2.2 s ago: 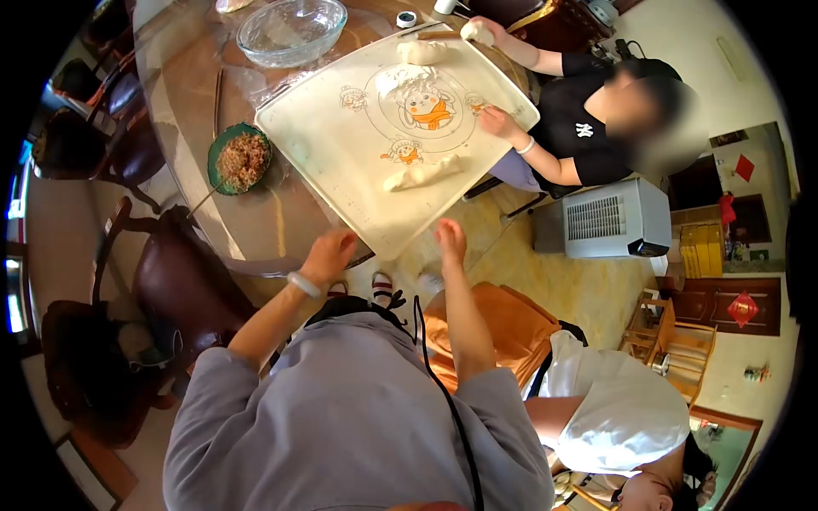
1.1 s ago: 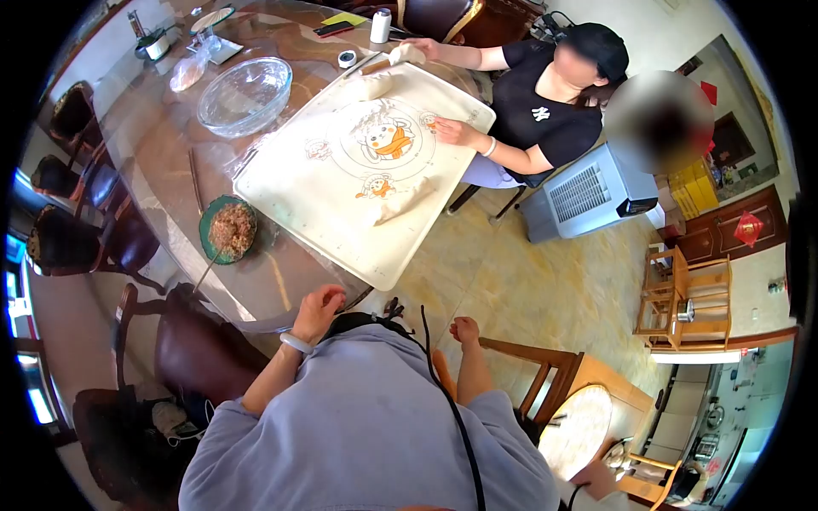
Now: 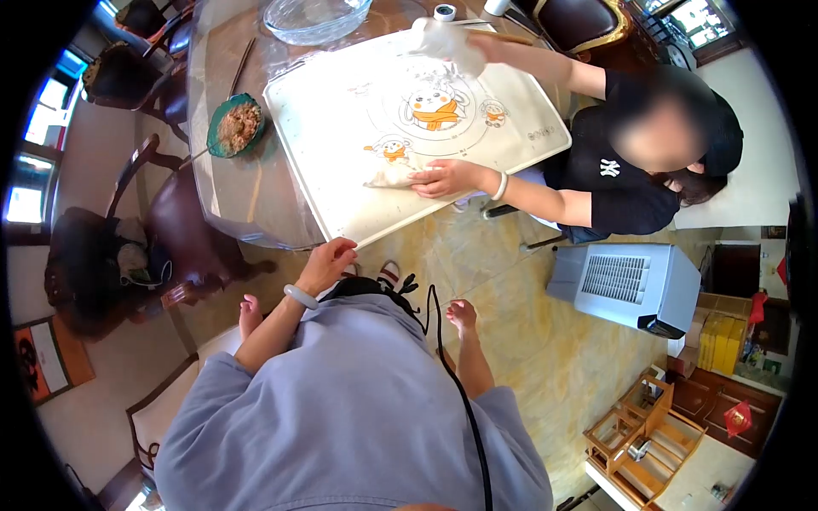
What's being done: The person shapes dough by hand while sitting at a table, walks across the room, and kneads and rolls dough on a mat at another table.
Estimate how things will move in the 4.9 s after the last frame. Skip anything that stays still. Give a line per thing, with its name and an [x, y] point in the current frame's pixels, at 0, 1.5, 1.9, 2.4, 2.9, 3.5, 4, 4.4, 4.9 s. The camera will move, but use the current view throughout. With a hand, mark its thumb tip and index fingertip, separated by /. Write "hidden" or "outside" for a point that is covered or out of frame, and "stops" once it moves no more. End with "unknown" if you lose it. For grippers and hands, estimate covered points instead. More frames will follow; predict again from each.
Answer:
large lump of white dough: [396, 176] [398, 160] [390, 152] [395, 154] [393, 145] [390, 150] [367, 158] [371, 154] [368, 164]
left hand: [351, 252]/[353, 247] [383, 141]/[371, 131] [369, 133]/[368, 144] [382, 153]/[373, 159] [375, 146]/[368, 152] [372, 133]/[369, 146] [360, 153]/[360, 159] [357, 154]/[350, 157] [359, 164]/[348, 158]
right hand: [450, 300]/[449, 299] [401, 134]/[409, 138] [382, 115]/[391, 123] [391, 129]/[395, 124] [386, 114]/[390, 125] [363, 112]/[379, 117] [362, 131]/[368, 134] [341, 110]/[352, 118] [344, 123]/[356, 129]

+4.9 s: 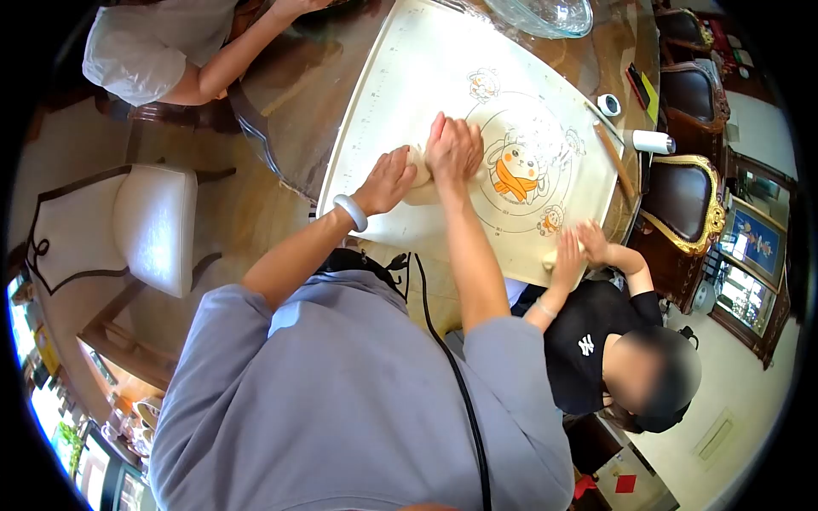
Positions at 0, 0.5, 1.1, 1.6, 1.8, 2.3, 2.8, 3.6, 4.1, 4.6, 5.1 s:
large lump of white dough: [421, 178] [423, 192] [430, 173] [436, 187] [412, 179] [429, 174] [414, 198] [405, 191] [414, 181] [398, 165] [423, 172]
left hand: [413, 170]/[409, 148] [411, 164]/[410, 149] [410, 162]/[402, 153] [421, 188]/[418, 154] [413, 187]/[402, 159] [419, 184]/[402, 145] [413, 192]/[407, 144] [406, 199]/[380, 155] [414, 190]/[379, 162] [403, 187]/[378, 162] [412, 166]/[392, 124]
right hand: [440, 118]/[443, 132] [448, 157]/[448, 164] [453, 100]/[452, 110] [479, 136]/[471, 155] [432, 147]/[441, 152] [446, 112]/[442, 134] [427, 141]/[429, 142] [433, 158]/[432, 162] [450, 114]/[448, 128] [428, 138]/[431, 148] [485, 141]/[479, 141]

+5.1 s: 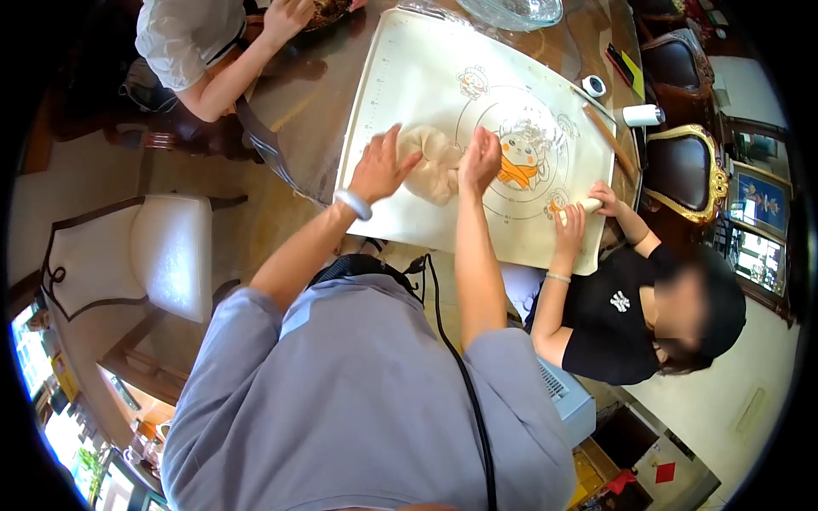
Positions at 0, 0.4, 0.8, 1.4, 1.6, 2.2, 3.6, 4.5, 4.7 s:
large lump of white dough: [429, 164] [422, 175] [411, 177] [412, 197] [407, 190] [420, 163] [416, 205] [415, 196] [419, 188]
left hand: [419, 158]/[396, 123] [412, 182]/[408, 145] [418, 138]/[407, 138] [422, 161]/[413, 159] [410, 160]/[407, 154] [416, 140]/[405, 134] [418, 172]/[408, 173] [413, 156]/[407, 157] [415, 177]/[410, 173]
right hand: [481, 128]/[477, 131] [469, 147]/[449, 163] [427, 127]/[427, 134] [426, 155]/[428, 163] [418, 153]/[423, 159] [464, 141]/[459, 142] [429, 153]/[430, 166] [423, 139]/[426, 157] [427, 170]/[428, 166]

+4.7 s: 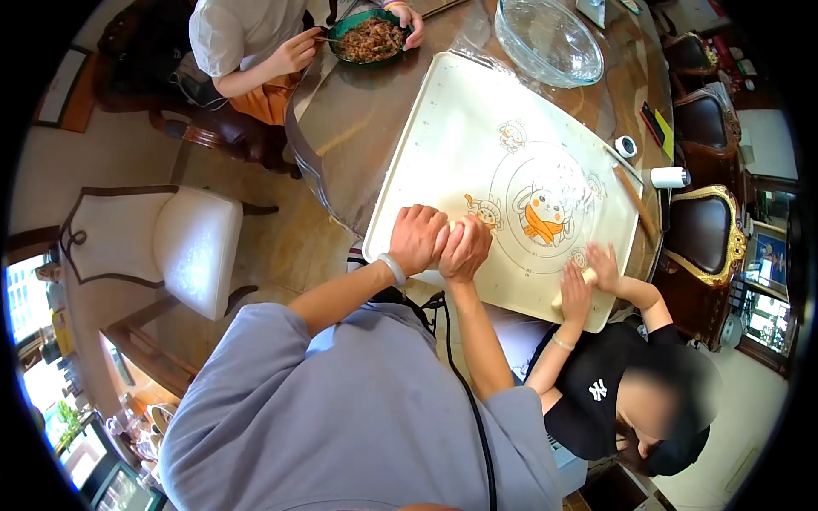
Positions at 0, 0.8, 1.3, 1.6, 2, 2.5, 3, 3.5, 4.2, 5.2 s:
large lump of white dough: [449, 236] [453, 225] [444, 222] [444, 212] [455, 217] [444, 216] [446, 233] [442, 217] [447, 210] [468, 213]
left hand: [446, 226]/[442, 220] [448, 195]/[430, 197] [440, 236]/[431, 206] [446, 200]/[436, 182] [457, 194]/[451, 176] [447, 184]/[441, 184] [448, 200]/[442, 201] [441, 188]/[440, 187] [429, 177]/[419, 166] [468, 202]/[460, 184]
right hand: [458, 221]/[460, 217] [484, 202]/[479, 210] [452, 213]/[459, 204] [459, 179]/[460, 186] [478, 202]/[479, 206] [458, 177]/[458, 182] [461, 204]/[462, 208] [455, 184]/[457, 175] [458, 222]/[472, 221] [479, 202]/[493, 194]

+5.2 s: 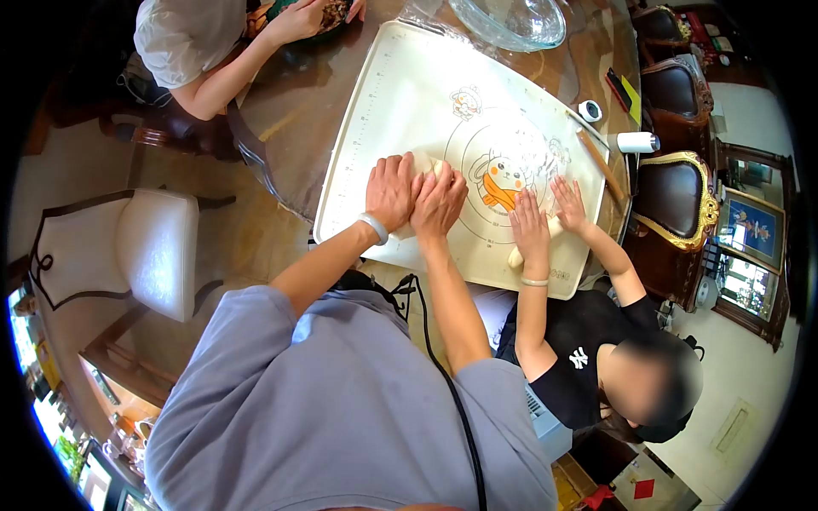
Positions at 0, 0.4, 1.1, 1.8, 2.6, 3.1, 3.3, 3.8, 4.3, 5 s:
large lump of white dough: [421, 187] [421, 190] [413, 204] [420, 199] [413, 220] [418, 201] [420, 196] [410, 221] [419, 198] [417, 195]
left hand: [419, 175]/[410, 157] [421, 155]/[406, 147] [422, 152]/[414, 152] [427, 196]/[426, 183] [431, 179]/[426, 168] [430, 160]/[422, 164] [430, 151]/[424, 156] [415, 204]/[422, 185] [424, 165]/[415, 146] [435, 130]/[431, 133]
right hand: [431, 174]/[446, 165] [449, 159]/[449, 158] [432, 144]/[434, 150] [425, 191]/[436, 180] [435, 173]/[439, 172] [430, 153]/[440, 146] [439, 144]/[445, 146] [421, 195]/[425, 191] [435, 157]/[438, 156] [406, 218]/[397, 223]

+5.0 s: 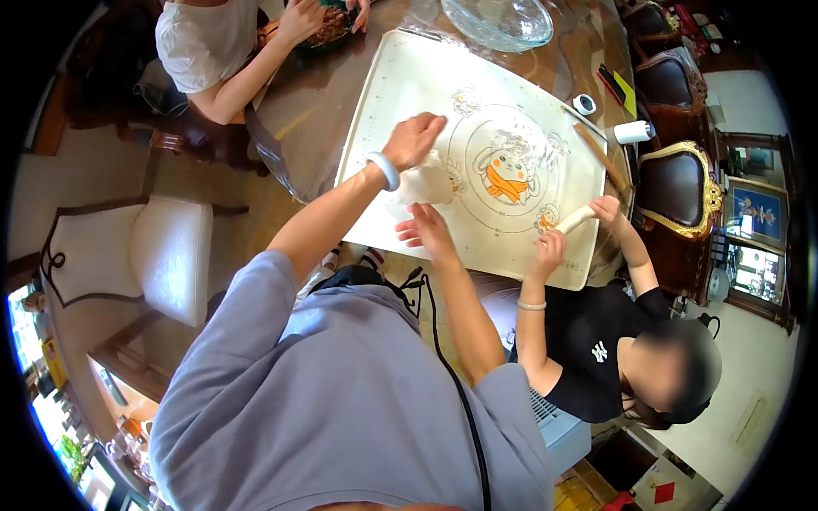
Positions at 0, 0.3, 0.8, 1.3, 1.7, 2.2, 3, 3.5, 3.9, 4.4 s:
large lump of white dough: [424, 180] [426, 180] [423, 188] [430, 188] [427, 199] [433, 185] [432, 181] [425, 220] [432, 196] [412, 194]
left hand: [437, 118]/[434, 124] [419, 160]/[406, 157] [427, 172]/[416, 170] [427, 154]/[418, 160] [422, 197]/[423, 182] [430, 149]/[421, 154] [440, 145]/[432, 148] [432, 200]/[430, 194] [439, 166]/[435, 161] [417, 176]/[414, 164]
right hand: [415, 203]/[406, 211] [444, 145]/[444, 145] [435, 161]/[436, 166] [459, 150]/[445, 162] [442, 182]/[442, 178] [456, 140]/[444, 159] [451, 136]/[455, 135] [437, 197]/[436, 191] [451, 159]/[451, 150] [420, 177]/[427, 164]

